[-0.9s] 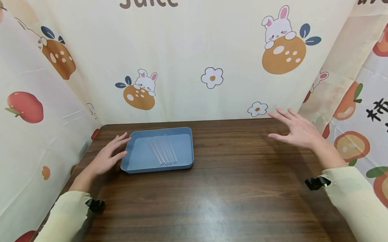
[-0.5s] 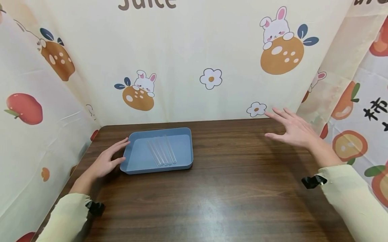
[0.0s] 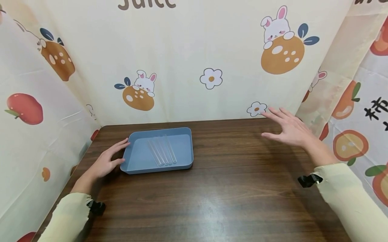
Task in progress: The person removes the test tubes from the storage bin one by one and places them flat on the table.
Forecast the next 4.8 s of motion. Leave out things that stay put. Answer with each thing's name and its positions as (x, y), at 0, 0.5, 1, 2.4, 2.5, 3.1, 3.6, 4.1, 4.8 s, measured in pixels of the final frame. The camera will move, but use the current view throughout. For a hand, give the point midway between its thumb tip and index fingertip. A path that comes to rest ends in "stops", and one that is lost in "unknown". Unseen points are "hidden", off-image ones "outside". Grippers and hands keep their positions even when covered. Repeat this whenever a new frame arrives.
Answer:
right hand: (263, 123) (259, 124) (254, 124) (237, 124) (236, 125) (228, 127) (221, 129) (214, 131) unknown

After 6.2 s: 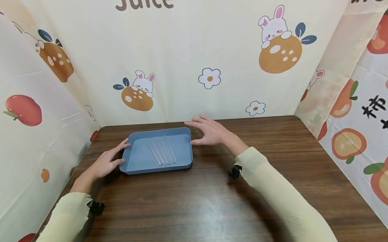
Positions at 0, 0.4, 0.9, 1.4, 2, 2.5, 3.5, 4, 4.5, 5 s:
right hand: (188, 134) (184, 132) (179, 133) (173, 133) (168, 136) (167, 136) (166, 140) (165, 142) (166, 146) (166, 147)

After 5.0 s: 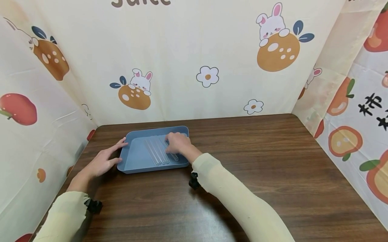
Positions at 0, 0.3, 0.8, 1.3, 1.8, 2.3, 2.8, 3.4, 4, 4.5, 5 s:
clear glass test tube: (169, 148) (169, 148) (169, 148) (168, 144) (168, 142) (170, 143) (176, 142) (187, 138) (196, 135) (204, 134) (207, 135)
right hand: (164, 146) (164, 146) (164, 146) (164, 142) (165, 140) (166, 141) (173, 138) (184, 136) (193, 132) (201, 129) (205, 132)

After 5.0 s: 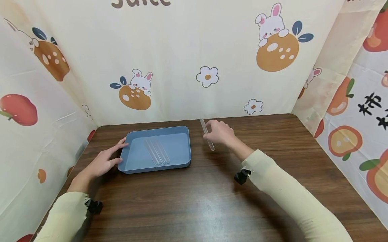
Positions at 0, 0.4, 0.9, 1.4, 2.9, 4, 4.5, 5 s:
clear glass test tube: (207, 134) (209, 137) (210, 140) (210, 144) stops
right hand: (205, 131) (207, 134) (208, 138) (208, 142) (207, 141) (205, 135) (199, 133) (191, 134)

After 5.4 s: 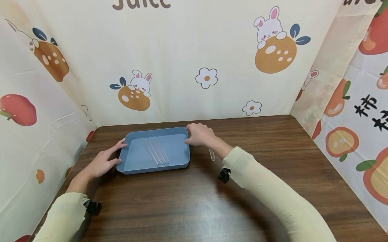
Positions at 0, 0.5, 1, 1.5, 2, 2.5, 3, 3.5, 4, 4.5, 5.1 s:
right hand: (185, 136) (179, 137) (173, 137) (168, 138) (162, 142) (161, 145) (160, 149) (161, 151) (164, 155) stops

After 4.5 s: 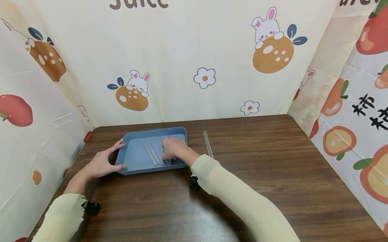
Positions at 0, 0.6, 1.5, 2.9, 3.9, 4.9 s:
clear glass test tube: (163, 151) (163, 150) (162, 145) (185, 139) (201, 143) (218, 145)
right hand: (164, 157) (163, 156) (160, 147) (184, 141) (201, 145) (219, 147)

